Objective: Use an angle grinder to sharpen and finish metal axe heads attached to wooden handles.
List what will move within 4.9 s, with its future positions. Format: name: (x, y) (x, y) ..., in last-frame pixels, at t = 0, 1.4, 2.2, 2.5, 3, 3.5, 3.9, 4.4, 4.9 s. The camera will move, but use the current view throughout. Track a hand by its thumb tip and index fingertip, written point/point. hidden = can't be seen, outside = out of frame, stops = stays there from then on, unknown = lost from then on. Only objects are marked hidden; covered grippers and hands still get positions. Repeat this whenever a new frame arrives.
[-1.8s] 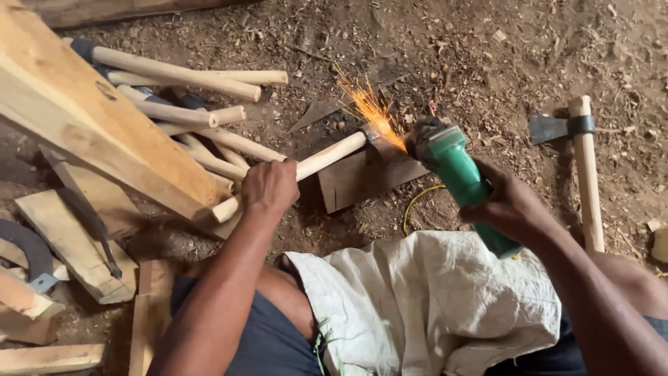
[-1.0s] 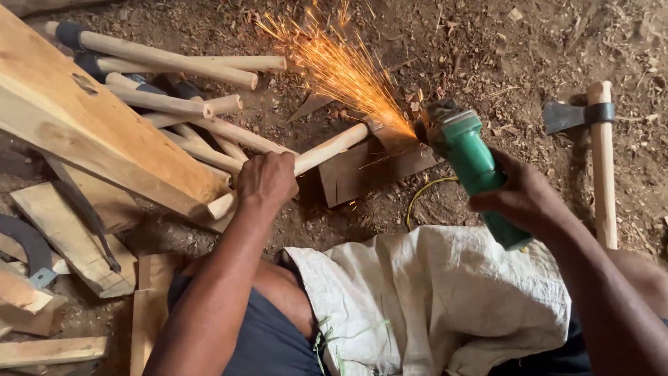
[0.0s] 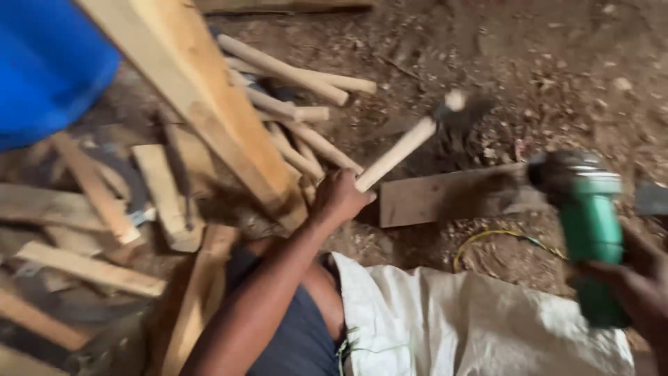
green angle grinder: (590, 230) outside outside (662, 258) (574, 251) (558, 242) (545, 233) (564, 228) (545, 229)
axe with wooden handle: (391, 157) (318, 99) stops
axe with wooden handle: (652, 201) outside (420, 181) (412, 196) (415, 187) (417, 190) (417, 197) (422, 196) (423, 198)
left hand: (373, 198)/(358, 184) outside (413, 199)/(405, 197) (396, 212)/(390, 198) (405, 190)/(410, 190) (392, 198)/(397, 192) (392, 200)/(395, 199) (391, 205)/(393, 201) (391, 207)/(393, 205)
right hand: (570, 261)/(580, 225) outside outside (642, 312)/(666, 266) (555, 293)/(582, 252) (535, 283)/(583, 234) (525, 266)/(567, 215) (538, 264)/(589, 213) (521, 263)/(555, 210)

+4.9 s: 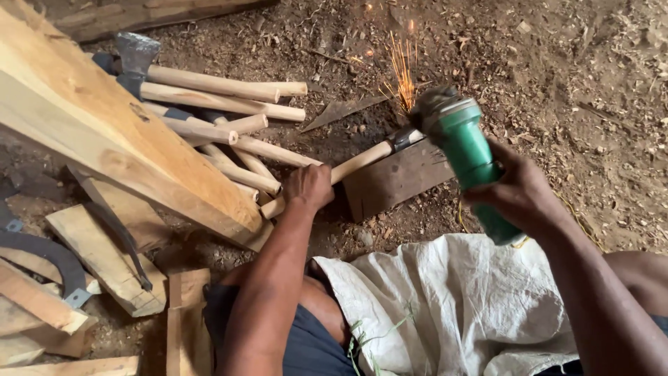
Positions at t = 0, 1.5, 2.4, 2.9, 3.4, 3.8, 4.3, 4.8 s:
green angle grinder: (470, 162) (461, 173) (493, 155) (468, 169) (509, 170) (490, 172) (479, 167) (471, 170)
axe with wooden handle: (350, 167) (348, 173) (346, 172) (345, 175) (344, 151) (345, 149) (349, 145) (349, 143)
left hand: (321, 186)/(321, 183) (320, 192)/(322, 185) (320, 191)/(319, 184) (319, 194)/(318, 189) (311, 171)/(308, 157) (308, 162)/(312, 160) (325, 164)/(314, 162) (334, 167)/(319, 155)
right hand: (460, 201)/(472, 141) (460, 205)/(464, 148) (488, 184)/(495, 137) (464, 206)/(469, 148) (505, 201)/(520, 145) (482, 202)/(493, 144) (474, 199)/(478, 146) (465, 203)/(468, 152)

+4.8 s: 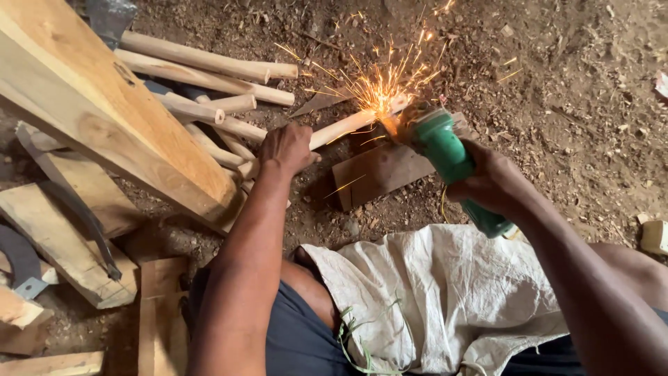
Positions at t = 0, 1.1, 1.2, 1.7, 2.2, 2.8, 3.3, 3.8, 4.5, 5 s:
right hand: (447, 196)/(450, 148) (445, 194)/(451, 148) (442, 194)/(447, 149) (449, 195)/(455, 151) (451, 194)/(457, 149) (447, 197)/(452, 152) (445, 196)/(454, 154) (449, 190)/(463, 146) (452, 192)/(459, 151) (449, 204)/(455, 164)

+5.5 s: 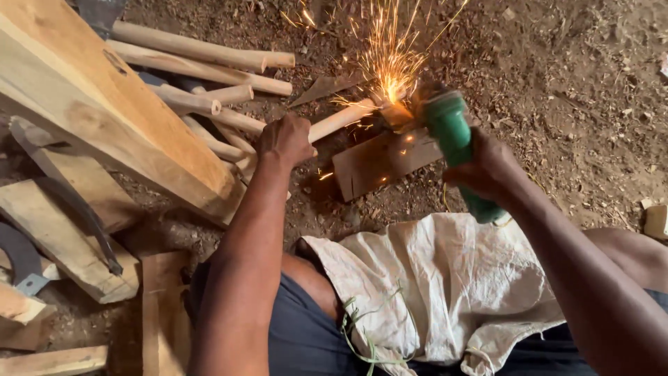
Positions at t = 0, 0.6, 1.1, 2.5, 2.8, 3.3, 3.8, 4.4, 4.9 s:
green angle grinder: (459, 149) (443, 151) (445, 141) (444, 146) (448, 146) (448, 160) (452, 150) (456, 156) (460, 154)

